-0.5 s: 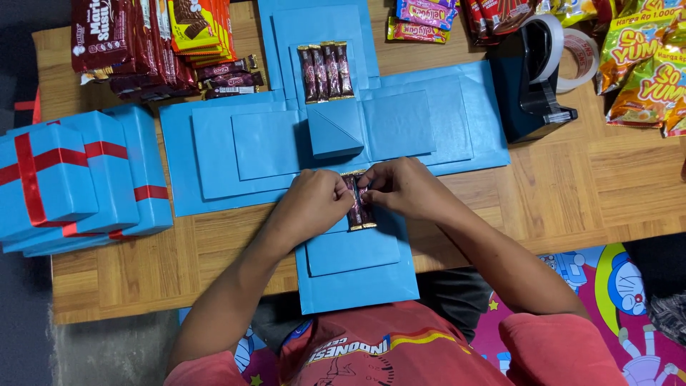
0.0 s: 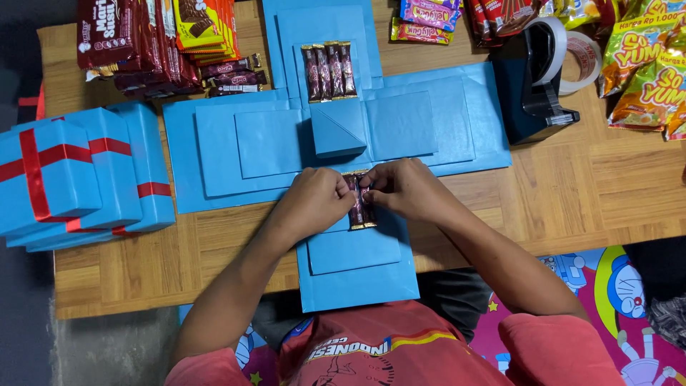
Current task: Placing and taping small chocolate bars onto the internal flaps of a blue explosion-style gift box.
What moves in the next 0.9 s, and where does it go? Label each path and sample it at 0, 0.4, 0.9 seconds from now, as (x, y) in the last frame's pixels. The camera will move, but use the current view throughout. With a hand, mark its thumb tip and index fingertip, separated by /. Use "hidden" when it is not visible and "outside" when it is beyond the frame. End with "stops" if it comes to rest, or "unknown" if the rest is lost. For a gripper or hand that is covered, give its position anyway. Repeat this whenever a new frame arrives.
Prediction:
right hand: (371, 198)/(367, 190) (371, 198)/(368, 178) (381, 188)/(375, 176)

